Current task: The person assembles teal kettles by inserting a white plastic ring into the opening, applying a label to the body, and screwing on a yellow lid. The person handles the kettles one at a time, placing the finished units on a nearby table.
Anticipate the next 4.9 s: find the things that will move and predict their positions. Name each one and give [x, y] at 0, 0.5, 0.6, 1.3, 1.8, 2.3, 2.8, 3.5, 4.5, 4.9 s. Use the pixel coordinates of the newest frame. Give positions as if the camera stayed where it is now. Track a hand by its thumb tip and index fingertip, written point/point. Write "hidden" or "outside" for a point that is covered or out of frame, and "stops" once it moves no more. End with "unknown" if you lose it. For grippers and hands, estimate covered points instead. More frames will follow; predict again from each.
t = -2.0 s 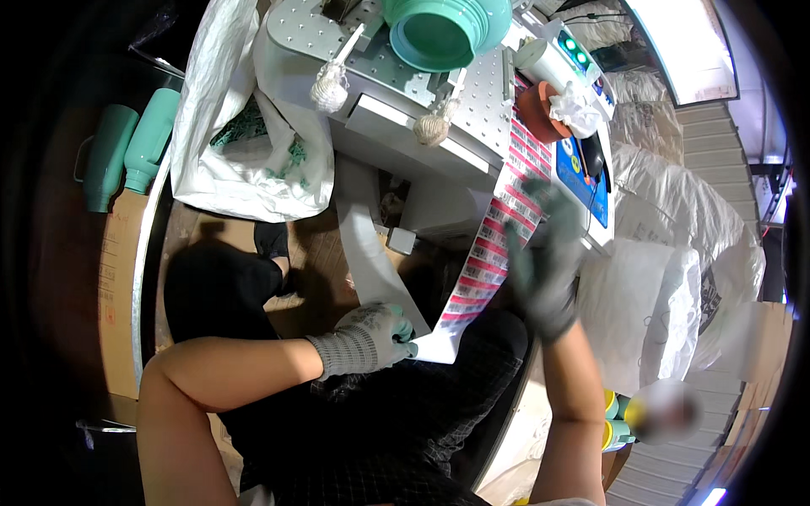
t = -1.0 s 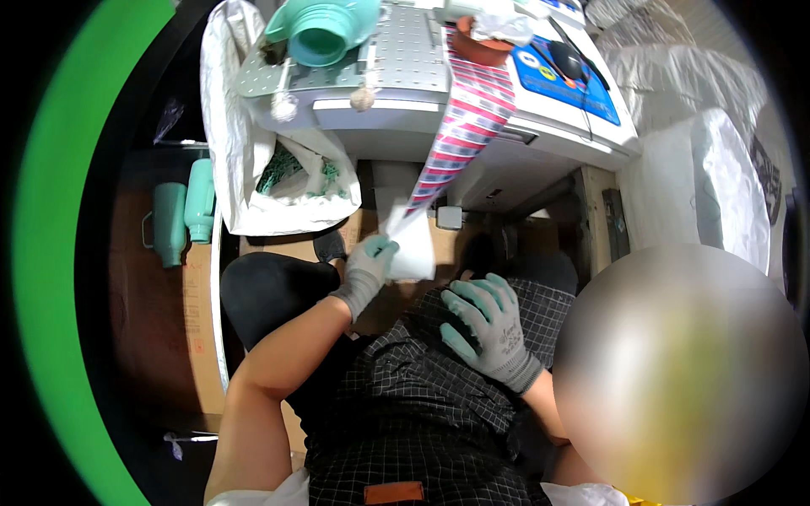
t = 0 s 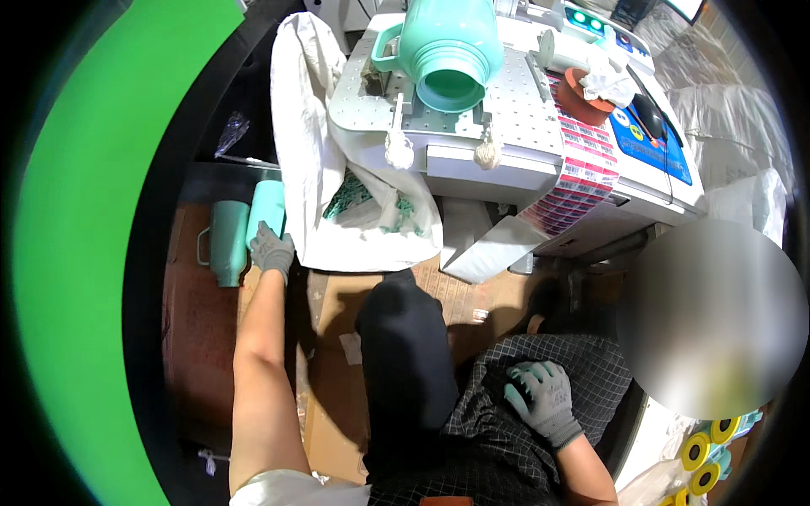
teal kettle: [266, 211] [252, 281] [259, 316] [587, 443] [568, 432] [578, 501] [600, 463] [579, 447] [604, 450] [579, 465]
left hand: [288, 237]/[261, 223] [260, 296]/[240, 285] [250, 317]/[227, 306] [538, 442]/[564, 395] [563, 448]/[604, 401] [524, 496]/[561, 441] [522, 454]/[564, 414] [536, 421]/[565, 352] [541, 436]/[562, 414] [546, 398]/[562, 382]
right hand: [509, 390]/[516, 376] [501, 386]/[504, 369] [510, 381]/[508, 366] [589, 438]/[577, 427] [566, 445]/[570, 435] [529, 311]/[589, 246] [686, 379]/[687, 376] [692, 362]/[693, 351] [523, 456]/[553, 431] [520, 445]/[545, 423]

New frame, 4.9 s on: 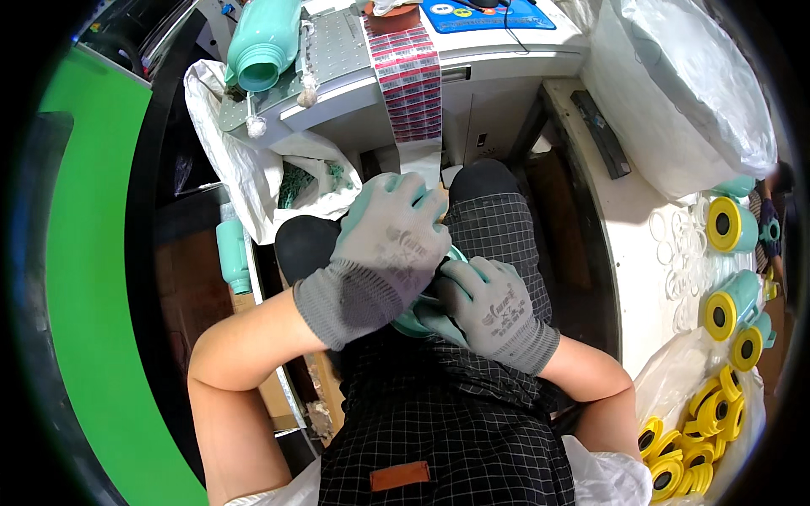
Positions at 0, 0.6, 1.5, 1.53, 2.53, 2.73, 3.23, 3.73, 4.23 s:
teal kettle: [265, 38] [265, 38] [265, 38] [265, 38] [265, 38] [249, 35] [269, 289] [326, 306] [371, 313]
teal kettle: [424, 304] [478, 310] [544, 227] [532, 226] [562, 212] [553, 157] [281, 39] [243, 33] [267, 28]
small red and white label: hidden hidden [394, 69] [384, 69] [557, 160] [540, 93] hidden hidden hidden
left hand: [425, 261]/[428, 238] [471, 297]/[461, 239] [387, 87]/[379, 76] [387, 91]/[381, 80] [353, 149]/[322, 124] [264, 92]/[278, 60] [342, 312]/[278, 244] [370, 308]/[330, 237] [323, 293]/[312, 236]
right hand: [427, 320]/[446, 291] [504, 347]/[548, 295] [533, 316]/[597, 269] [532, 318]/[595, 269] [578, 304]/[625, 259] [587, 258]/[631, 207] [354, 98]/[321, 28] [272, 87]/[244, 56] [489, 213]/[509, 170]

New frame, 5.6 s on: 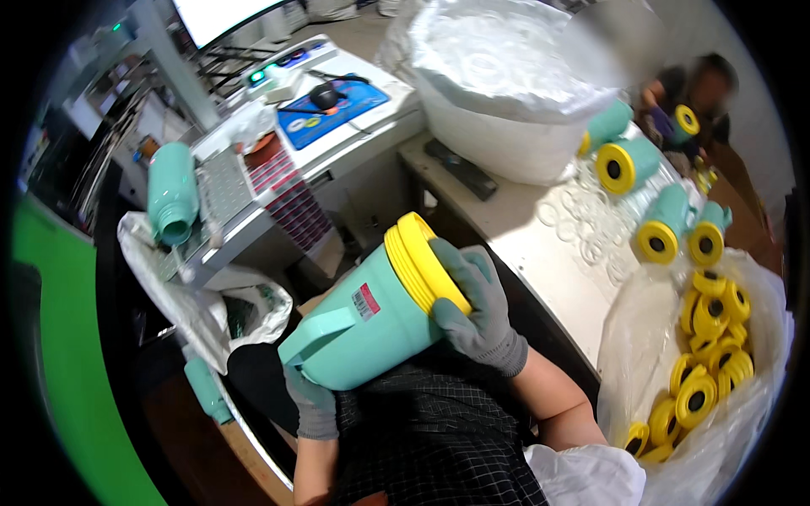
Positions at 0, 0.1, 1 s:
teal kettle: [364, 323] [353, 325] [506, 300]
left hand: [285, 350]/[300, 329] [288, 352]/[303, 332] [356, 396]/[321, 339]
right hand: [424, 311]/[437, 247] [425, 322]/[429, 261] [559, 261]/[528, 247]

